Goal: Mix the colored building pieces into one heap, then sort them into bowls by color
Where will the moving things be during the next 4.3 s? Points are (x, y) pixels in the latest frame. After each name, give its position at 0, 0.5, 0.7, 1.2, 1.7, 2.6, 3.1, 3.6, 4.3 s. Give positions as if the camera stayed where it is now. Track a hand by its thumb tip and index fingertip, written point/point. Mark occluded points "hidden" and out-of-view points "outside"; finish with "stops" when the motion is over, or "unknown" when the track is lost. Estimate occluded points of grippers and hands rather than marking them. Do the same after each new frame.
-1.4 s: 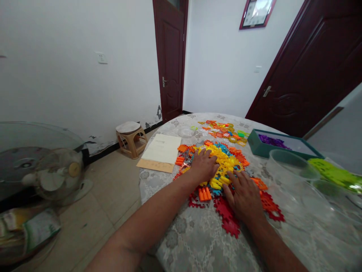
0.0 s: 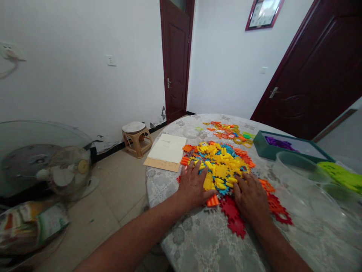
left hand: (216, 193)/(208, 170) (221, 188)/(214, 167) (221, 191)/(213, 170) (216, 217)/(210, 180) (217, 205)/(213, 179) (220, 169)/(217, 161) (227, 160)/(221, 154) (233, 160)/(228, 151) (226, 176)/(222, 165)
right hand: (236, 185)/(234, 176) (235, 184)/(236, 172) (231, 185)/(233, 175) (222, 193)/(222, 179) (228, 188)/(224, 178) (223, 189)/(221, 176) (222, 191)/(219, 177) (222, 190)/(219, 177) (228, 190)/(220, 180)

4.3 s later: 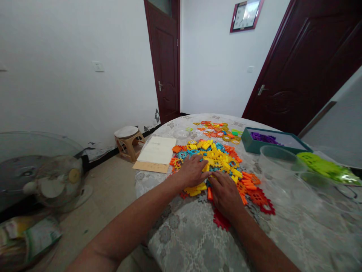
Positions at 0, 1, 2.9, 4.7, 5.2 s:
clear plastic bowl: (321, 173) (321, 173) hidden hidden (234, 137)
heap of mixed colored building pieces: (214, 168) (209, 163) (208, 167) (204, 181) (204, 181)
bunch of lime green building pieces: (322, 167) (322, 167) hidden hidden (202, 155)
left hand: (211, 174)/(208, 163) (211, 196)/(213, 181) (215, 182)/(216, 175) (176, 147)/(184, 147) (199, 160)/(197, 151)
right hand: (214, 187)/(207, 178) (222, 176)/(219, 169) unknown

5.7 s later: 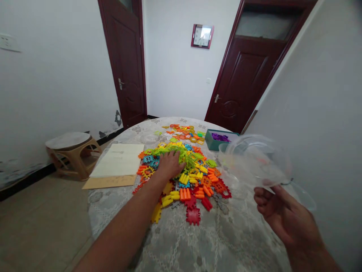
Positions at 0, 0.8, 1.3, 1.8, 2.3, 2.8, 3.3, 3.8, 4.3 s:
clear plastic bowl: (258, 161) (292, 142) (267, 152) (260, 154) (259, 157) stops
clear plastic bowl: (228, 153) (228, 153) (228, 153) (228, 153) (228, 153) (230, 154) (227, 150) (182, 142) (185, 138)
left hand: (184, 164)/(179, 153) (180, 170)/(179, 160) (181, 176)/(180, 168) (181, 178)/(180, 168) (180, 178)/(180, 169) (181, 178)/(181, 169) (175, 170)/(173, 167) (164, 164)/(163, 159) (162, 164)/(161, 155)
right hand: (270, 187)/(265, 185) (311, 168)/(309, 168) (273, 159)/(273, 158) (265, 160)/(266, 160) (265, 164)/(265, 163) (225, 157)/(228, 158) (225, 155)/(224, 155) (194, 146)/(193, 146) (198, 145)/(199, 142)

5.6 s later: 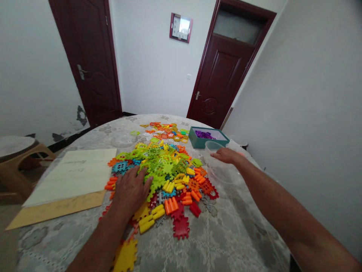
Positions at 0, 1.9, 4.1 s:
teal cardboard box: (208, 138) (211, 130) (149, 193)
left hand: (149, 177)/(147, 170) (154, 181)/(153, 171) (128, 194)/(132, 183)
right hand: (211, 155)/(217, 160) (221, 130)/(223, 132) (177, 193)/(180, 194)

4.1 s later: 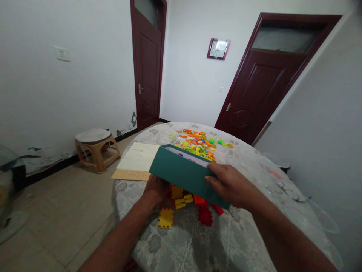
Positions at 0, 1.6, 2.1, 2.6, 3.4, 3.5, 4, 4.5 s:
teal cardboard box: (189, 174) hidden (227, 140) (280, 111) (245, 142) (244, 143) (241, 148) (242, 149)
left hand: (169, 177)/(172, 170) (174, 180)/(169, 168) (180, 171)/(175, 160) (187, 165)/(186, 156) (183, 167)/(182, 158) stops

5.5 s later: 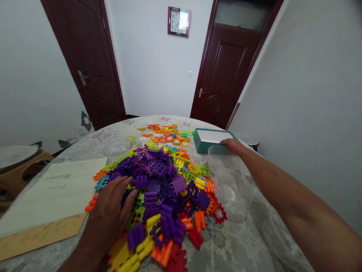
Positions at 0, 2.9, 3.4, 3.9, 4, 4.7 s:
right hand: (226, 146)/(219, 146) (264, 190)/(259, 191) (246, 169)/(242, 169) (212, 162)/(213, 166) (211, 161)/(212, 165) (248, 154)/(246, 158)

